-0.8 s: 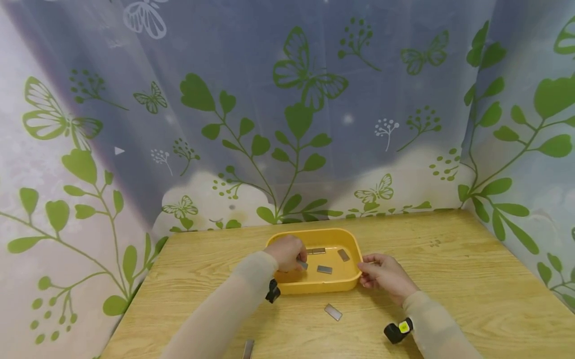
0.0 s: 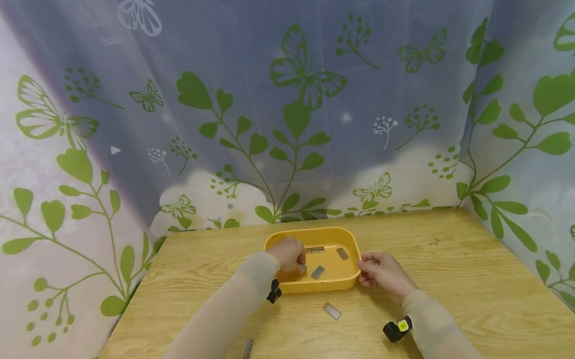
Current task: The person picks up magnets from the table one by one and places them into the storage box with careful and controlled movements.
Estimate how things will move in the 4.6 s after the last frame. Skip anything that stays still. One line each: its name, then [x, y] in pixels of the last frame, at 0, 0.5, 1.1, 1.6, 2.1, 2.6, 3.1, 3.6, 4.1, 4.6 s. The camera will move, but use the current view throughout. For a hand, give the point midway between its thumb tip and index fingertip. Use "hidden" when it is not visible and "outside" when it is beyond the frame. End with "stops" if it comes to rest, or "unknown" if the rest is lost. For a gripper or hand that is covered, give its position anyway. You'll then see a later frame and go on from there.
small gray rectangular magnet: [302, 268] [302, 270] [304, 271] [303, 267] [298, 261] [296, 258] stops
small gray rectangular magnet: [317, 272] [309, 270] [310, 269] [309, 265] [304, 260] stops
left hand: [302, 266] [303, 268] [302, 269] [300, 265] [295, 260] [294, 253] [296, 256] [290, 247] [273, 249] [250, 265]

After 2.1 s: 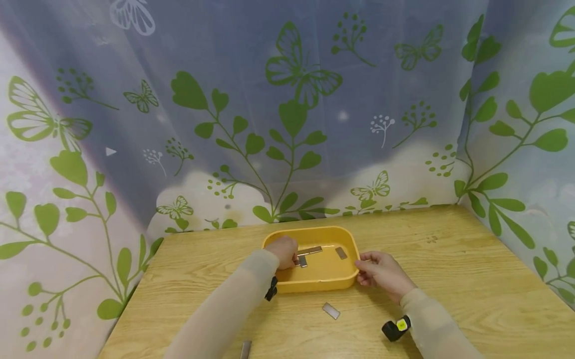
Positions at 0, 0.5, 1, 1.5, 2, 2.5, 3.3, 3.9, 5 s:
left hand: [294, 260] [293, 253] [294, 256] [288, 247] [271, 249] [248, 266] [236, 312] [243, 337] [245, 339]

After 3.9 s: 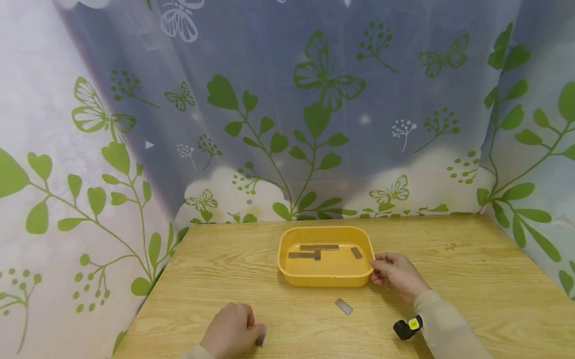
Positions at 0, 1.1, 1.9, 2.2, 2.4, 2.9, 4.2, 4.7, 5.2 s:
small gray rectangular magnet: [261, 337] [264, 329] hidden hidden hidden hidden [257, 284] stops
left hand: [260, 322] [262, 325] [257, 305] [257, 297] [258, 292] [258, 280] stops

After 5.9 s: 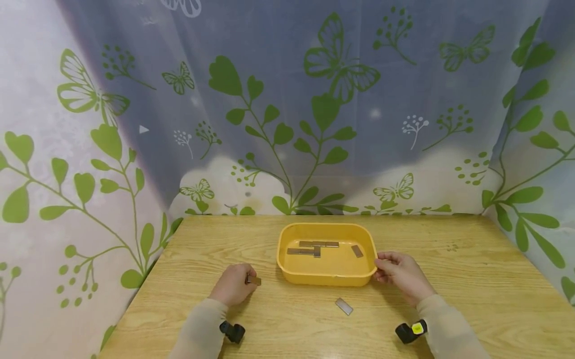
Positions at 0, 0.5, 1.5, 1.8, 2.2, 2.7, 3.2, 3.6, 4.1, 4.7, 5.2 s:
small gray rectangular magnet: [255, 281] [256, 281] [264, 268] [274, 260] [289, 255] [308, 249] [311, 249] [313, 250] [314, 254] hidden hidden
left hand: [259, 277] [260, 278] [270, 265] [279, 259] [294, 254] [310, 249] [311, 247] [313, 248] [313, 251] [317, 253] [317, 256]

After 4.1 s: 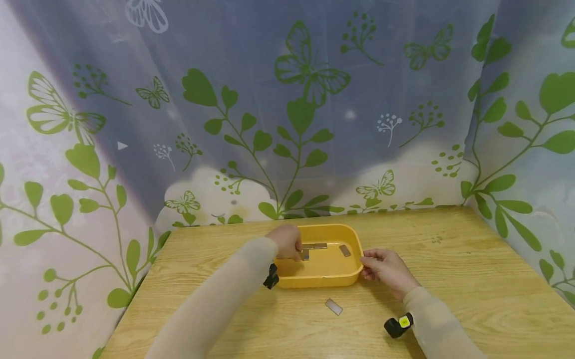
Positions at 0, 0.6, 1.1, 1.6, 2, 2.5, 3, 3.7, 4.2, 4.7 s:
small gray rectangular magnet: [301, 256] hidden hidden hidden hidden hidden hidden hidden [306, 268] [306, 265]
left hand: [300, 253] [304, 255] [305, 258] [305, 259] [306, 257] [305, 258] [306, 262] [316, 255] [309, 253] [294, 238]

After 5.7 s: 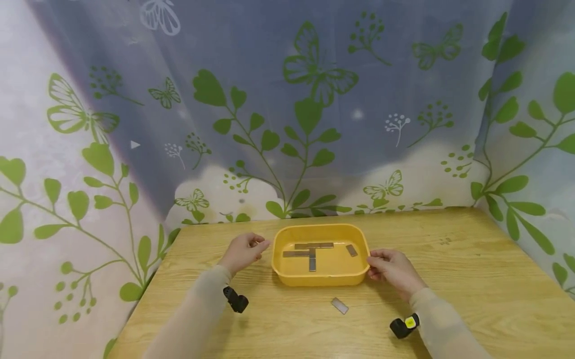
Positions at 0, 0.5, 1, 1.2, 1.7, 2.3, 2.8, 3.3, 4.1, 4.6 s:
left hand: [269, 239] [268, 253] [273, 253] stops
right hand: [363, 252] [363, 253] [363, 253] [363, 253] [363, 253] [363, 252] [364, 252] [361, 261] [335, 299] [332, 305]

